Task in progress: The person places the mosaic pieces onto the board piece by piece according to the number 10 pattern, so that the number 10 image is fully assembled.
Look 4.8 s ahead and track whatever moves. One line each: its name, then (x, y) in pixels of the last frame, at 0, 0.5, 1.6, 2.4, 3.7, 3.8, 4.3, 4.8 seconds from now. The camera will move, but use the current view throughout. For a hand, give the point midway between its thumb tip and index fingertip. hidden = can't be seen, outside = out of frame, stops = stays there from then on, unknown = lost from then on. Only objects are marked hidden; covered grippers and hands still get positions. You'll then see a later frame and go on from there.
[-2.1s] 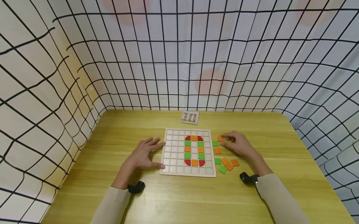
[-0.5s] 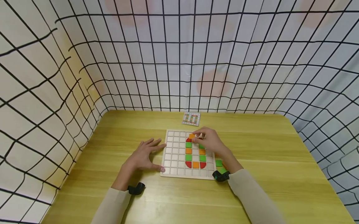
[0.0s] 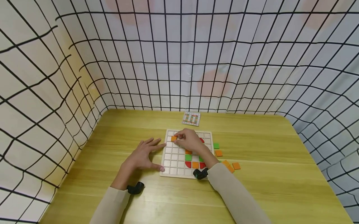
green square tile: (217, 146) (217, 146) (217, 146) (217, 146) (221, 144) (221, 144) (211, 140) (194, 141)
right hand: (177, 138) (173, 138) (195, 142) (220, 146) (224, 145) (224, 144) (214, 141) (197, 141)

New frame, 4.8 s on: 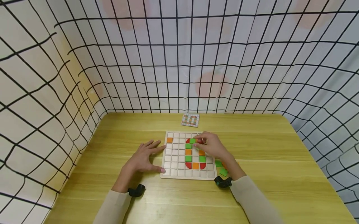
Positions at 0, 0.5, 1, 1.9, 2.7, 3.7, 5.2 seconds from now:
green square tile: (193, 141) (181, 140) (176, 140) stops
orange square tile: (219, 153) (219, 153) (219, 153) hidden hidden (222, 151) (202, 143)
right hand: (196, 142) (184, 140) (179, 140) (186, 139) (215, 146) (224, 151) (204, 145)

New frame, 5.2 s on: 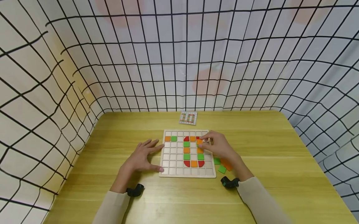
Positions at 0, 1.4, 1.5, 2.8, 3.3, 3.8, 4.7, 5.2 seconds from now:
orange square tile: (200, 141) (173, 144) stops
green square tile: (217, 161) (217, 161) (217, 161) (217, 161) (218, 160) (219, 156) (218, 150) (210, 148)
right hand: (201, 143) (175, 144) (175, 144) (209, 149) (219, 153) (220, 157) (219, 151) (211, 149)

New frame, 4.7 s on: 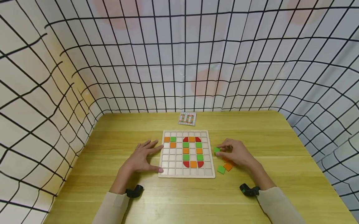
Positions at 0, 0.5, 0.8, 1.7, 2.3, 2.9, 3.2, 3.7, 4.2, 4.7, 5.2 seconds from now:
green square tile: (217, 150) (209, 148) (202, 146) (177, 148) (172, 151) stops
right hand: (218, 151) (210, 149) (203, 148) (178, 149) (174, 151) (177, 150) (185, 148) (204, 147) (221, 150) (229, 151) (228, 154)

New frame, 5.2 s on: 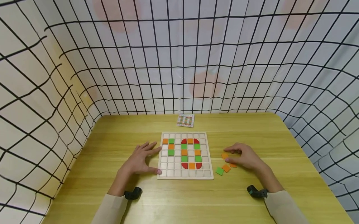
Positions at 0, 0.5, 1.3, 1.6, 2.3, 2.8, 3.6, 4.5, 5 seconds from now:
orange square tile: (225, 156) (224, 153) (211, 146) (199, 146) (173, 156) (171, 158) stops
right hand: (226, 155) (227, 153) (213, 147) (201, 147) (176, 157) (173, 158) (178, 157) (210, 159) (219, 161)

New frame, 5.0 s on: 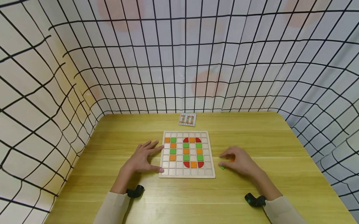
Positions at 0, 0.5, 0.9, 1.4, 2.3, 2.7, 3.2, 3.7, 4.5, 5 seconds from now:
green square tile: (222, 167) (223, 161) (222, 161) (222, 155) (194, 154) (181, 158) (173, 163) stops
right hand: (221, 160) (224, 161) (225, 160) (224, 156) (196, 155) (184, 159) (175, 164) (175, 165) (196, 157) (224, 155)

